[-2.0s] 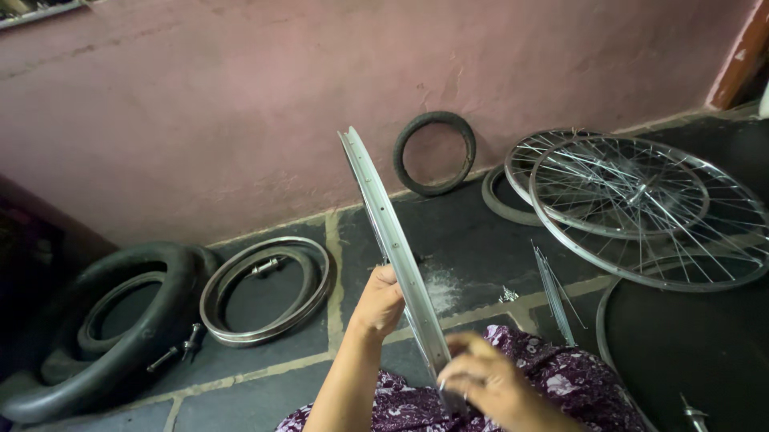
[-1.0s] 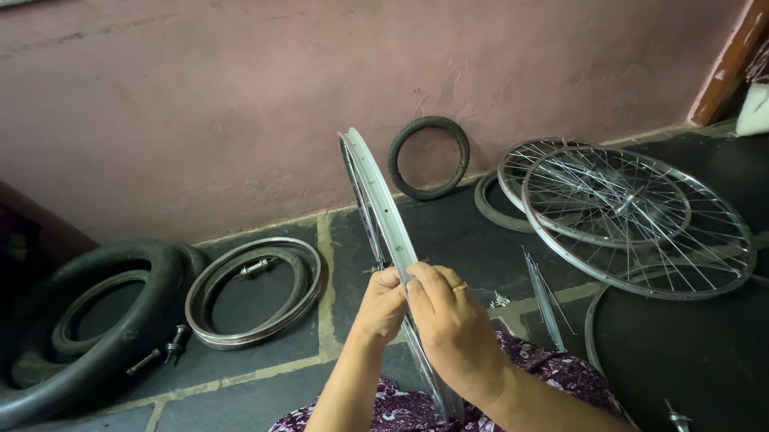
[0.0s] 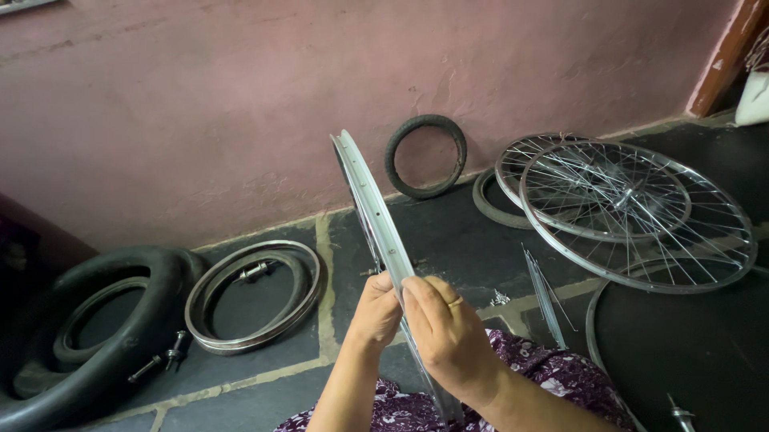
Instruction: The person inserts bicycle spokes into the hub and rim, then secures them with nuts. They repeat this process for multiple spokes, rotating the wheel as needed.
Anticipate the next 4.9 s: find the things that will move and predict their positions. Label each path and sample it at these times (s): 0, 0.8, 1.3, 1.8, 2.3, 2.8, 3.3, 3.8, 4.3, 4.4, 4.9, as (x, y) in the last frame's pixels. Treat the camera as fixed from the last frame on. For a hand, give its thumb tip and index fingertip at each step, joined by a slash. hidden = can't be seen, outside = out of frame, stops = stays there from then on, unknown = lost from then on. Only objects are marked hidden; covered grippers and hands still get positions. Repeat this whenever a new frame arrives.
partly spoked silver bicycle wheel with black hub: (390, 264) (389, 266) (384, 269) (378, 271) (374, 270) (374, 273) (385, 272) stops
left hand: (407, 283)/(416, 282) (399, 293)/(406, 281) (398, 302)/(402, 302) (395, 310)/(400, 307) (407, 296)/(406, 302) (394, 303)/(397, 312) (397, 300)/(405, 296) (403, 303)/(410, 300) (404, 303)/(409, 302) (406, 305)/(411, 304) (407, 304)/(415, 303)
right hand: (410, 299)/(408, 282) (412, 318)/(407, 293) (416, 389)/(430, 351) (412, 398)/(420, 366) (409, 402)/(419, 364) (410, 401)/(419, 362) (406, 315)/(401, 294) (405, 313)/(404, 292) (436, 300)/(438, 289) (430, 307)/(431, 295) (406, 312)/(408, 292)

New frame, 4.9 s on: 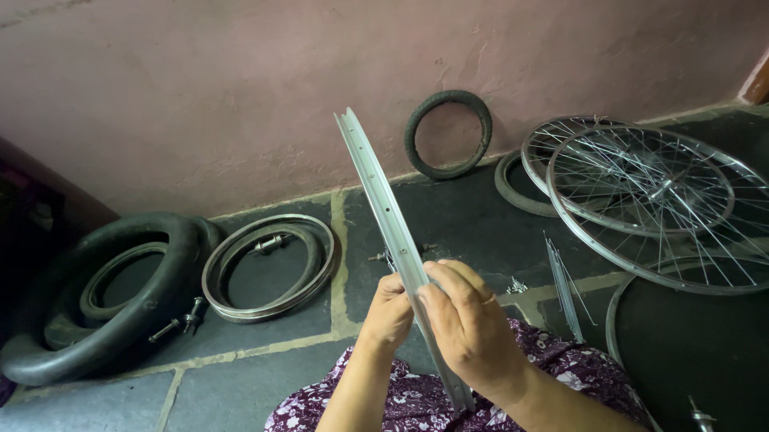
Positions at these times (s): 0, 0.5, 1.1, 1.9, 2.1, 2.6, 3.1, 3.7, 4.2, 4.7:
partly spoked silver bicycle wheel with black hub: (401, 254) (399, 254) (402, 253) (398, 254) (389, 251) (389, 251) (383, 251) (389, 250) (395, 250) (400, 252)
left hand: (421, 287)/(430, 286) (421, 288)/(430, 287) (423, 288)/(434, 284) (417, 283)/(418, 275) (406, 286)/(410, 278) (410, 286)/(410, 279) (402, 292)/(404, 292) (409, 289)/(412, 286) (411, 288)/(420, 277) (418, 291)/(422, 292)
right hand: (420, 297)/(424, 277) (422, 301)/(418, 281) (428, 301)/(426, 283) (417, 315)/(417, 290) (412, 320)/(411, 294) (406, 323)/(407, 298) (407, 332)/(400, 298) (420, 328)/(412, 295) (425, 324)/(417, 291) (442, 360)/(457, 316)

